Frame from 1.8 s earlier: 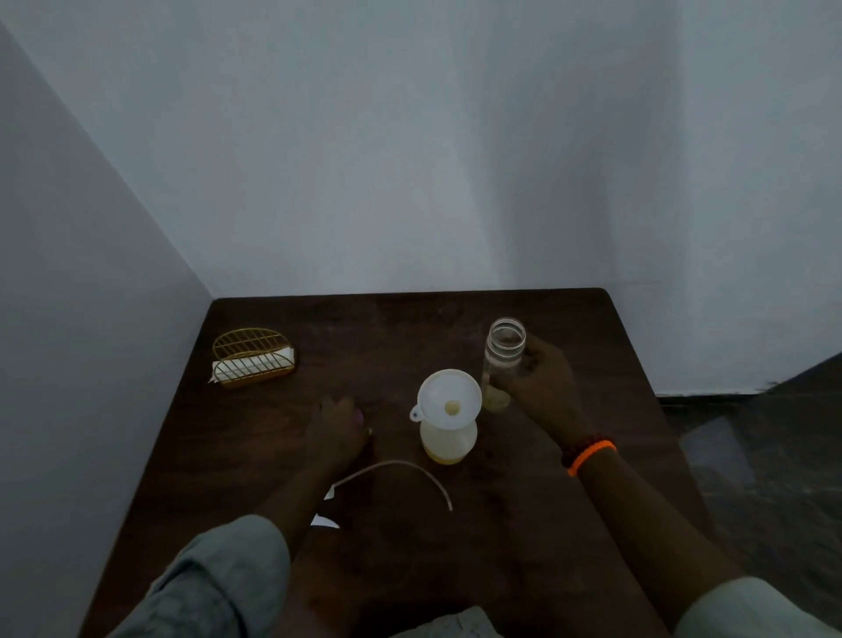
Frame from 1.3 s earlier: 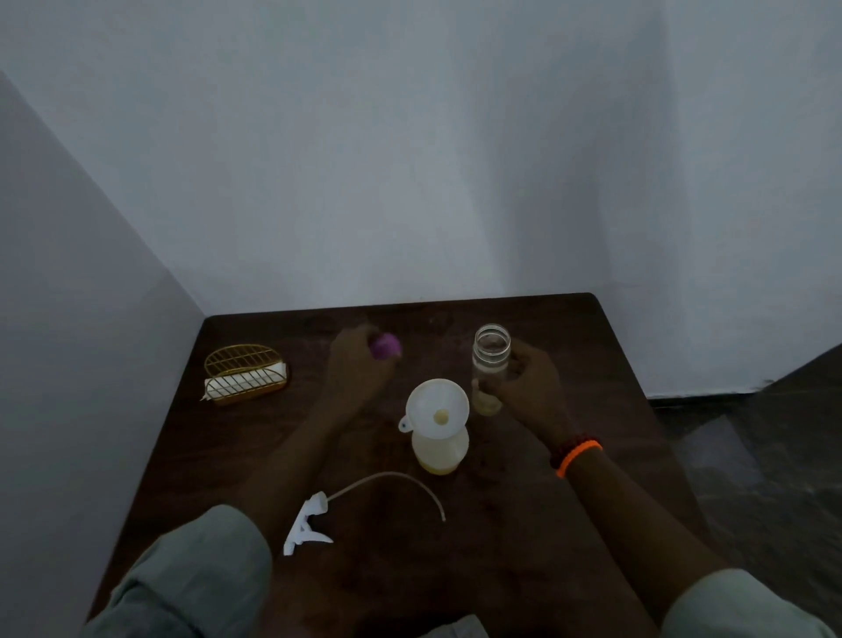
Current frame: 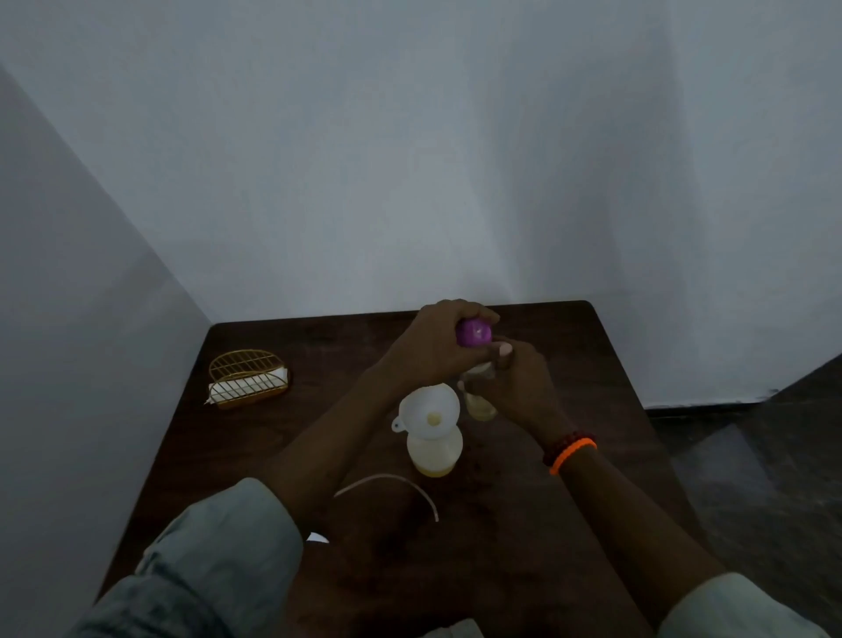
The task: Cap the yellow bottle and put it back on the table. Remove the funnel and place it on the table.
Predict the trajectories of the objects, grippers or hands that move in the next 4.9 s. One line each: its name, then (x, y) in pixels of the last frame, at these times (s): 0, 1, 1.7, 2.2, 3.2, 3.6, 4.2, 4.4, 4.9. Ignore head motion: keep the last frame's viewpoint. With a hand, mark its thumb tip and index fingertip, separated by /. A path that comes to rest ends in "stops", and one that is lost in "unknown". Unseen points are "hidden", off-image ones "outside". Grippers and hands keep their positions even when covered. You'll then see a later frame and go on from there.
clear bottle with yellow liquid: (478, 385) (486, 364) (483, 356) (474, 350) (337, 296) (332, 312) (328, 308) stops
purple bottle cap: (474, 332) (483, 311) (478, 309) (460, 303) (323, 252) (318, 271) stops
left hand: (501, 350)/(495, 314) (471, 322)/(462, 278) (476, 334)/(465, 279) (476, 321)/(454, 286) (335, 264)/(313, 248) (328, 280)/(309, 267) (323, 284)/(294, 256) (313, 308)/(303, 300) (400, 409)/(405, 414)
right hand: (461, 383)/(470, 356) (469, 367)/(478, 331) (466, 357)/(473, 327) (454, 349)/(460, 320) (324, 298)/(335, 277) (319, 306)/(334, 291) (340, 303)/(363, 288) (408, 318)/(415, 318) (456, 390)/(449, 394)

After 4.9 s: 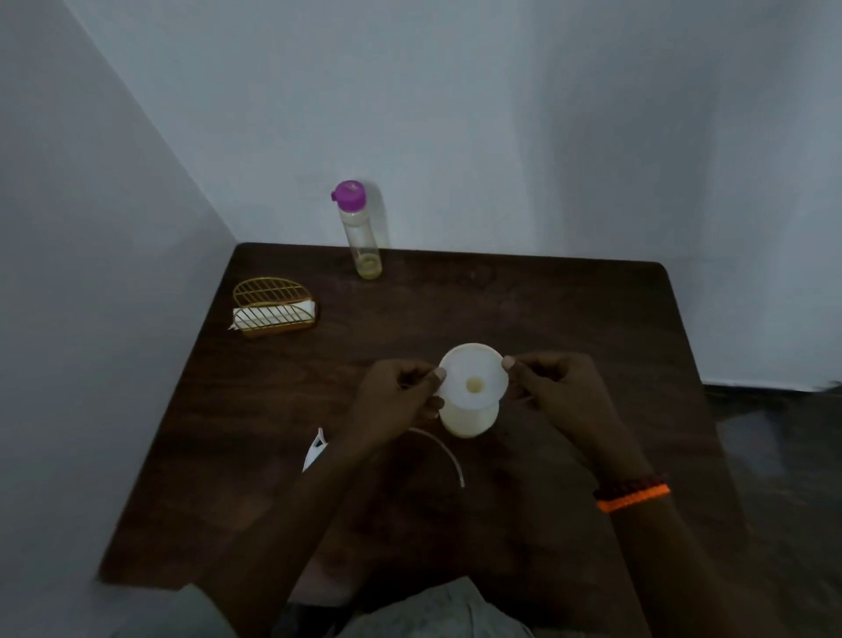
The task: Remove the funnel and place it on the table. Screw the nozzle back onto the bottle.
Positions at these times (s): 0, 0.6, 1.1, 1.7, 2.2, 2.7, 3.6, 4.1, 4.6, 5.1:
white funnel: (472, 376) (481, 365) (482, 357) (434, 275) (419, 272) (422, 276) (417, 283) stops
white spray nozzle with tube: (316, 450) (316, 450) (316, 450) (316, 450) (316, 450) (316, 450) (323, 454) (328, 456) (317, 427) (328, 381)
left hand: (440, 373)/(445, 377) (441, 355)/(452, 357) (443, 349)/(455, 350) (402, 275)/(404, 267) (395, 277)/(396, 271) (398, 280)/(400, 276) (341, 461)/(322, 441) (329, 458)/(321, 453) (317, 438)/(299, 419) (309, 404)/(296, 387)
right hand: (509, 362)/(500, 364) (522, 358)/(513, 360) (521, 348)/(512, 353) (466, 268)/(462, 260) (442, 269)/(439, 263) (443, 273)/(442, 267) (486, 461)/(490, 472) (453, 472)/(454, 482) (469, 450)/(468, 456) (478, 371)/(481, 370)

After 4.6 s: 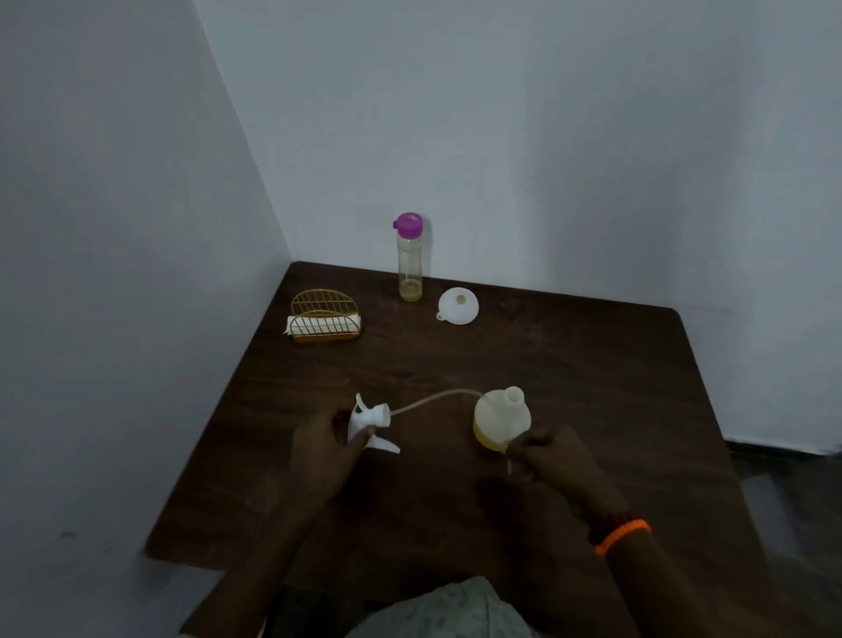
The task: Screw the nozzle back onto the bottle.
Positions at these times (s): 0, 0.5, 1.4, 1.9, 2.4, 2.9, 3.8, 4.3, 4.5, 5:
white spray nozzle with tube: (368, 421) (388, 377) (450, 399) (515, 370) (516, 390) stops
left hand: (372, 428)/(355, 411) (379, 388)/(372, 371) (448, 405)/(459, 370) (527, 383)/(515, 367) (518, 402)/(512, 381) (514, 404)/(525, 384) (517, 407)/(523, 357) (528, 403)/(524, 334) (521, 408)/(528, 345) (522, 406)/(519, 361)
right hand: (509, 449)/(507, 456) (521, 378)/(524, 378) (495, 415)/(499, 398) (496, 414)/(520, 414) (498, 417)/(512, 410) stops

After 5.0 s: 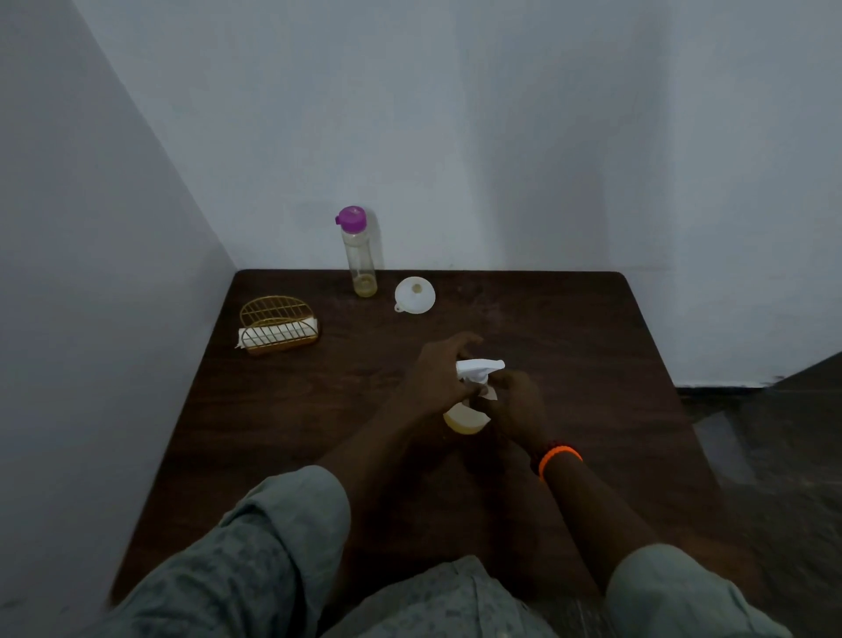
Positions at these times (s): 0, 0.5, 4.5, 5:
white spray nozzle with tube: (479, 371) (479, 370) (534, 430) (491, 293)
translucent white spray bottle: (466, 416) (464, 411) (547, 492) (492, 345)
left hand: (485, 386)/(478, 342) (478, 384)/(486, 365) unknown
right hand: (464, 400)/(474, 392) (464, 398)/(475, 392) (511, 457)/(510, 462) (481, 322)/(505, 321)

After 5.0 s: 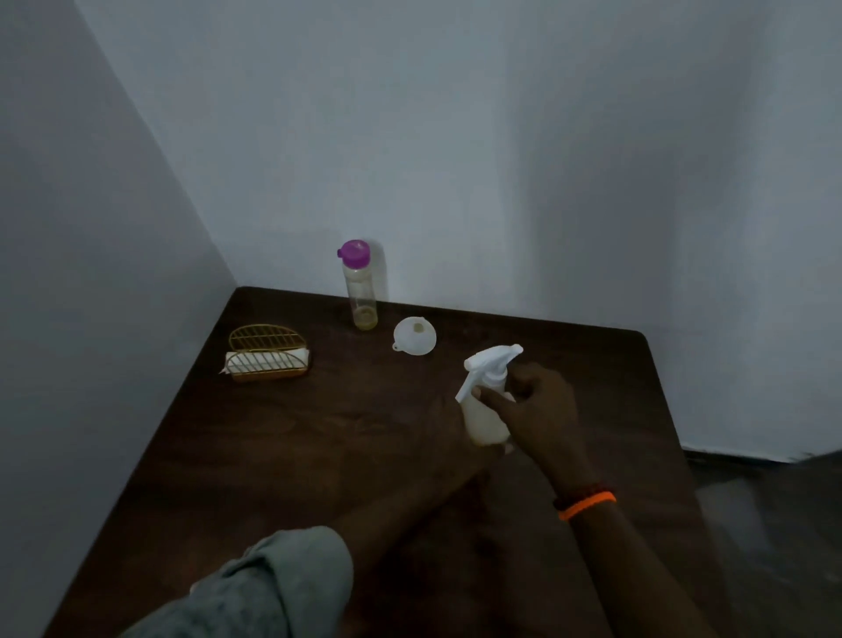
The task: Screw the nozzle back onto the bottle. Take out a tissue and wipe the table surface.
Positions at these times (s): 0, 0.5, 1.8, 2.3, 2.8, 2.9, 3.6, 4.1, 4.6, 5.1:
white spray nozzle with tube: (488, 366) (493, 302) (493, 291) stops
translucent white spray bottle: (485, 416) (482, 338) (484, 324) stops
white tissue: hidden hidden hidden hidden (263, 353) (265, 353) (262, 351) (251, 335) (338, 405) (413, 457)
right hand: (475, 392)/(501, 397) (489, 319)/(489, 300) (439, 398)/(436, 393) (324, 370)/(322, 366) (301, 347)/(305, 344) (300, 347)/(305, 344) (299, 347)/(300, 344) (299, 318)/(294, 315) (374, 374)/(371, 374) (425, 427)/(421, 426)

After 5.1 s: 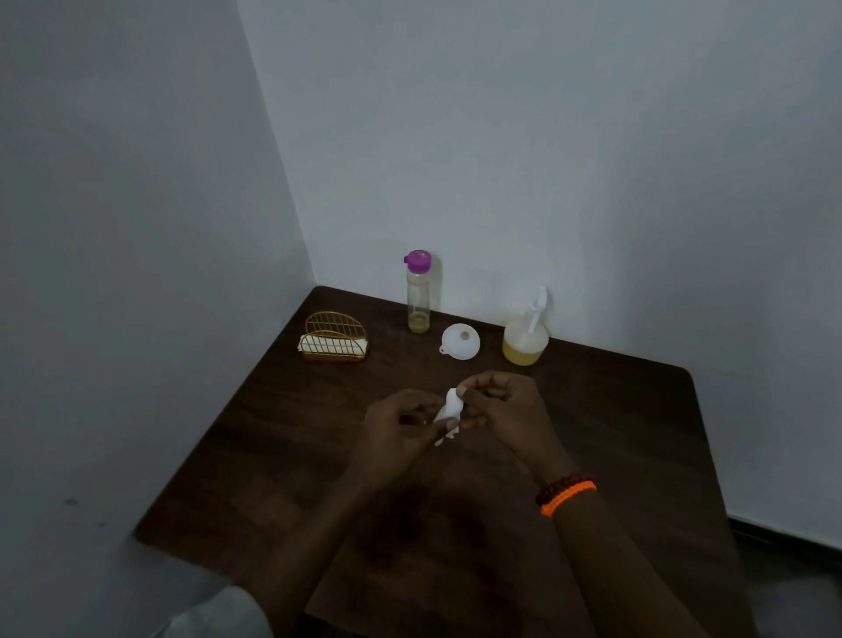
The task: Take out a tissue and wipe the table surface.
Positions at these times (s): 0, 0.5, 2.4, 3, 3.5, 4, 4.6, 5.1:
white tissue: (449, 414) (453, 437) (406, 425) (451, 457) (421, 466) (383, 490) (449, 517) (354, 543)
left hand: (453, 419)/(447, 404) (447, 410)/(445, 426) (327, 426)/(332, 418) (332, 449)/(339, 439) (315, 461)/(323, 455) (326, 482)/(323, 483) (328, 491)/(344, 460) (309, 547)/(317, 501)
right hand: (461, 392)/(458, 391) (452, 423)/(451, 385) (372, 441)/(397, 410) (418, 479)/(447, 442) (376, 488)/(414, 450) (344, 534)/(374, 484) (396, 537)/(442, 498) (312, 614)/(338, 546)

